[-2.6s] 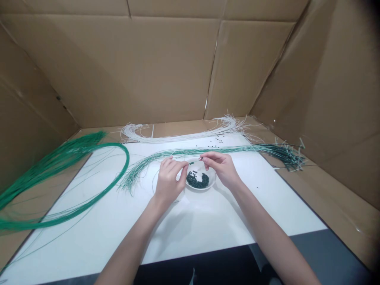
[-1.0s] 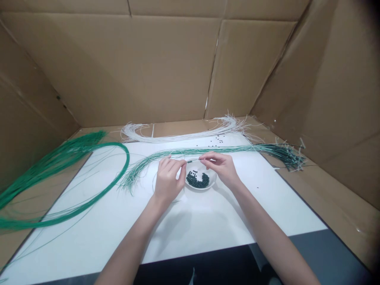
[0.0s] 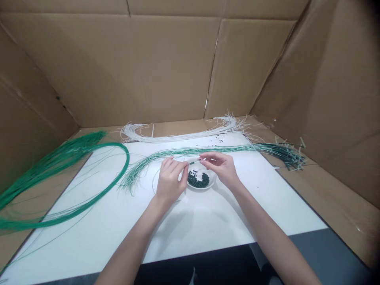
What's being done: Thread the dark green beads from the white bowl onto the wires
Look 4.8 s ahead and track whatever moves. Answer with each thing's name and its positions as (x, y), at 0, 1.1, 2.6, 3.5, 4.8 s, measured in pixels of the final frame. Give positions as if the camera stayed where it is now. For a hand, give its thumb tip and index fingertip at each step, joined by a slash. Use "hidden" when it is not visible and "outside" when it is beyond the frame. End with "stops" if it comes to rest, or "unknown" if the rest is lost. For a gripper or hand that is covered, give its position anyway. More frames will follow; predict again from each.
thin green wire with beads: (190, 164) (190, 164) (176, 163) (183, 162) (186, 165)
left hand: (187, 168)/(190, 167) (186, 169)/(190, 167) (160, 162)/(154, 144) (185, 166)/(185, 163) (185, 167)/(188, 168)
right hand: (202, 162)/(200, 157) (201, 162)/(200, 158) (199, 163)/(197, 166) (200, 161)/(197, 164) (201, 186)/(190, 181)

